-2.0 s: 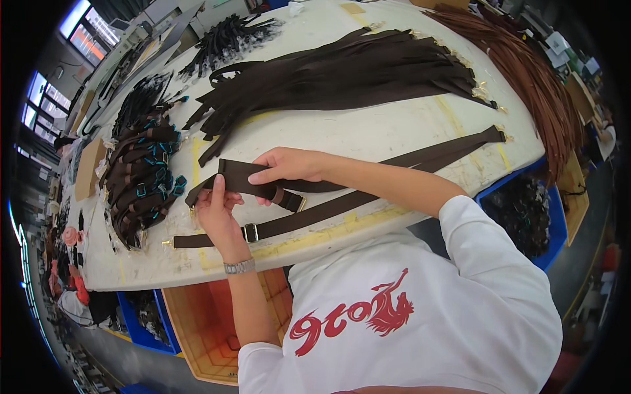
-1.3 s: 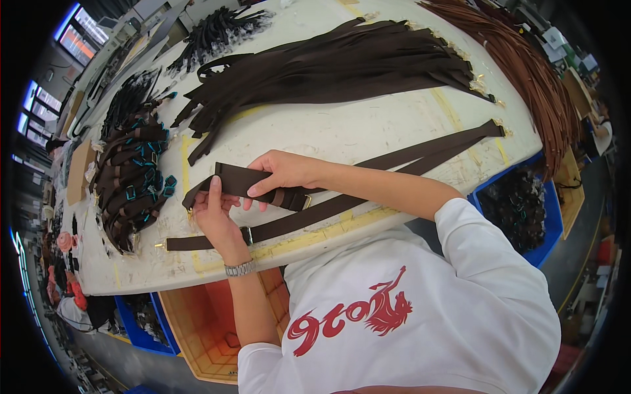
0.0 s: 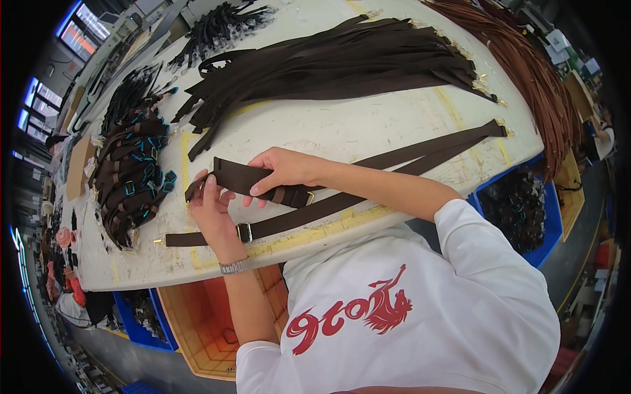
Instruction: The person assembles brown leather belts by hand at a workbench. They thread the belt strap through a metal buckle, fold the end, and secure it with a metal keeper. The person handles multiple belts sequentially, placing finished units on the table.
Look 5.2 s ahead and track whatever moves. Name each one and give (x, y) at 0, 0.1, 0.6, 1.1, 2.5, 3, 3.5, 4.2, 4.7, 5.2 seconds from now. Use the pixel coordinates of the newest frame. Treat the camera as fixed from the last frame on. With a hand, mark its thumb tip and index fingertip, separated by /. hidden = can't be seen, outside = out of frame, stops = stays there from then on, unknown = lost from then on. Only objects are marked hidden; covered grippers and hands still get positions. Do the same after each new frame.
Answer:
long dark brown webbing strap: (370, 164) (369, 164) (371, 163) (373, 162) (370, 164) (370, 164) (370, 165) (330, 178) (339, 180) (346, 179)
short brown strap with gold buckle: (254, 189) (251, 187) (241, 188) (243, 187) (245, 189) (246, 189) (246, 189) (242, 174) (257, 177) (258, 162)
left hand: (207, 178)/(205, 174) (199, 181)/(193, 170) (182, 190)/(185, 187) (180, 191)/(184, 186) (187, 190)/(185, 186) (187, 191)/(187, 187) (185, 189)/(185, 186) (232, 190)/(226, 167) (259, 177)/(258, 169) (259, 161)/(257, 154)
right hand: (254, 194)/(246, 190) (254, 194)/(247, 190) (257, 197)/(248, 195) (257, 196)/(249, 194) (257, 198)/(248, 193) (257, 198)/(248, 193) (257, 197)/(249, 194) (260, 175)/(255, 172) (267, 160)/(266, 165) (272, 156)/(274, 154)

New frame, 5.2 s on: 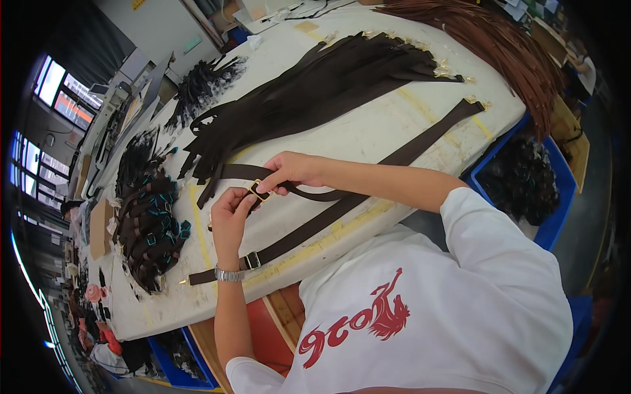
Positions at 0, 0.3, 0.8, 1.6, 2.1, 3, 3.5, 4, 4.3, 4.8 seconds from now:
long dark brown webbing strap: (330, 196) (331, 192) (344, 178) (311, 207) (329, 225) (348, 232) (348, 247) (354, 253) (348, 246) (352, 234)
short brown strap with gold buckle: (253, 197) (252, 197) (222, 212) (211, 222) (217, 220) (241, 228) (246, 227) (255, 229) (248, 216) (229, 207)
left hand: (254, 197)/(252, 191) (266, 198)/(250, 177) (231, 211)/(213, 193) (220, 222)/(201, 201) (229, 222)/(212, 198) (250, 236)/(241, 212) (251, 228)/(245, 206) (259, 226)/(254, 207) (254, 221)/(246, 199) (228, 212)/(223, 206)
right hand: (262, 190)/(265, 188) (259, 189)/(262, 185) (248, 190)/(236, 180) (230, 196)/(230, 202) (229, 200)/(237, 213) (253, 221)/(261, 232) (250, 218)/(256, 230) (257, 215)/(266, 229) (251, 209)/(258, 225) (238, 207)/(246, 221)

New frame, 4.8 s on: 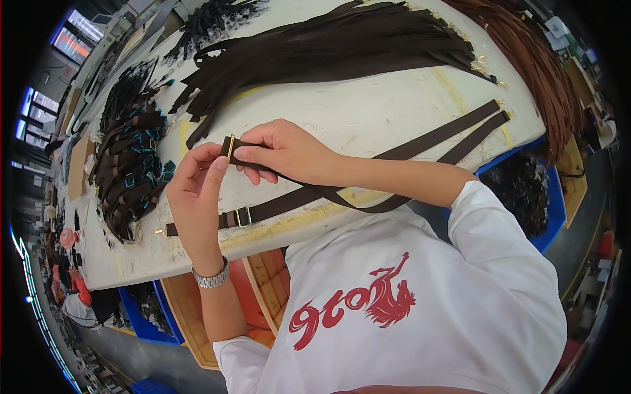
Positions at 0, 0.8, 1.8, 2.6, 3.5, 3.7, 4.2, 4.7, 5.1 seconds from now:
long dark brown webbing strap: (370, 209) (358, 219) (370, 173) (376, 162) (373, 170) (373, 169) (372, 169) (351, 182) (419, 144)
short brown strap with gold buckle: (226, 153) (234, 151) (259, 150) (280, 159) (282, 163) (281, 161) (276, 166) (269, 190) (319, 130)
left hand: (224, 159)/(219, 150) (230, 162)/(228, 158) (210, 171)/(223, 172) (241, 182)/(246, 185) (254, 179)/(261, 184) (252, 178)/(259, 180) (253, 185)/(264, 192) (265, 201)/(272, 209) (248, 188)/(250, 188)
right hand: (238, 155)/(245, 173) (243, 167)/(235, 160) (253, 163)/(254, 145) (279, 185)/(270, 184) (276, 178)/(268, 186) (277, 177)/(272, 184) (273, 178)/(270, 186) (271, 193)/(272, 194) (247, 178)/(245, 172)

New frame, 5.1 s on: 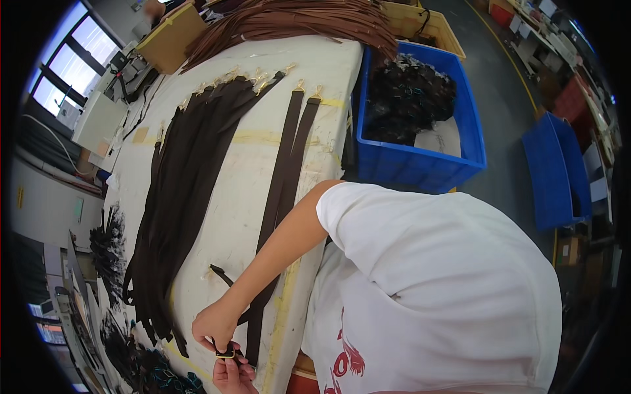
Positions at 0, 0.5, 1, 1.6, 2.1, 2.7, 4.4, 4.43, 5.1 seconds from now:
long dark brown webbing strap: (286, 202) (288, 201) (284, 213) (276, 249) (276, 297) (270, 294) (273, 260) (273, 261) (269, 267)
short brown strap with gold buckle: (225, 279) (227, 273) (231, 282) (233, 289) (232, 282) (228, 286) (215, 313) (217, 314) (213, 304)
left hand: (230, 357)/(233, 355) (217, 361)/(223, 363) (221, 362)/(229, 366) (234, 359)/(237, 353) (231, 358)/(223, 350) (215, 371)/(221, 367) (230, 345)/(231, 340) (232, 344)/(234, 339) (243, 341)/(245, 339)
right hand: (224, 352)/(222, 348) (233, 364)/(216, 353) (247, 368)/(225, 357) (251, 357)/(230, 351) (251, 353)/(235, 344) (253, 361)/(248, 357) (221, 347)/(225, 350) (223, 346)/(228, 349) (214, 330)/(216, 337)

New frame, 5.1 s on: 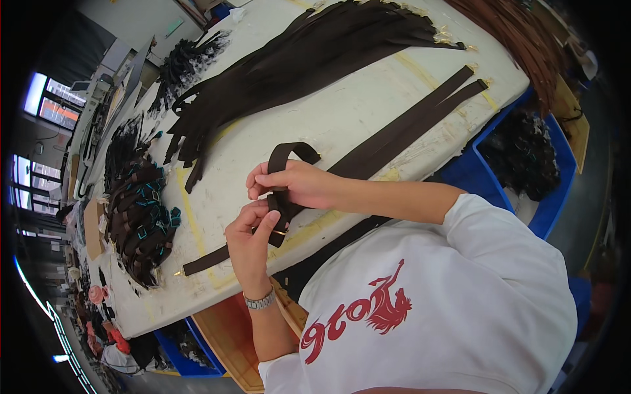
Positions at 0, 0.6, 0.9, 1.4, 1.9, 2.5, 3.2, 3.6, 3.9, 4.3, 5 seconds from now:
long dark brown webbing strap: (360, 167) (363, 167) (371, 170) (384, 176) (375, 206) (380, 175) (366, 176) (359, 184) (352, 183) (360, 156) (371, 134)
short brown strap with gold buckle: (279, 158) (268, 164) (267, 162) (271, 155) (272, 179) (255, 206) (228, 242) (237, 236) (218, 243) (227, 261) (230, 237)
left hand: (272, 211)/(274, 212) (259, 197)/(262, 201) (262, 197)/(259, 198) (258, 187)/(253, 180) (266, 225)/(262, 205) (239, 199)/(242, 196) (199, 216)/(198, 242) (246, 238)/(249, 243) (220, 245)/(236, 244) (225, 270)/(231, 279) (236, 247)/(235, 223)
right hand: (257, 180)/(253, 188) (249, 171)/(254, 204) (251, 174)/(251, 200) (256, 170)/(254, 198) (262, 220)/(278, 233) (273, 206)/(271, 211) (278, 220)/(280, 211) (254, 208)/(246, 205) (262, 187)/(279, 203) (287, 193)/(309, 201) (296, 172)/(307, 180)

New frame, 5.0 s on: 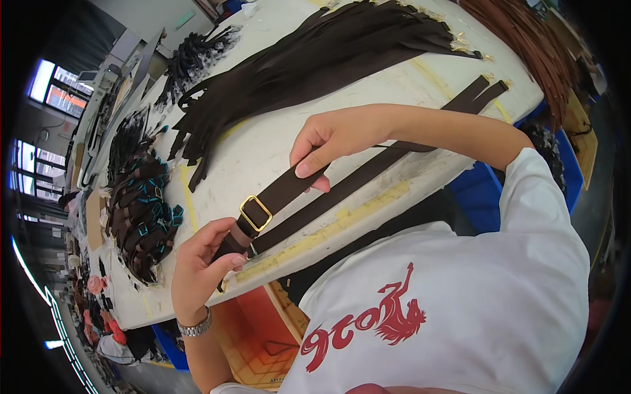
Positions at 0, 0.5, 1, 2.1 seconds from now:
long dark brown webbing strap: (385, 147) (445, 131) (457, 135) (325, 158)
short brown strap with gold buckle: (233, 244) (247, 255) (249, 248) (194, 253)
left hand: (239, 254)/(238, 229) (270, 260)/(260, 243) (266, 248)/(256, 233) (180, 254)/(180, 264)
right hand: (304, 184)/(315, 191) (270, 248)/(288, 249) (291, 229)/(275, 221) (344, 173)/(349, 178)

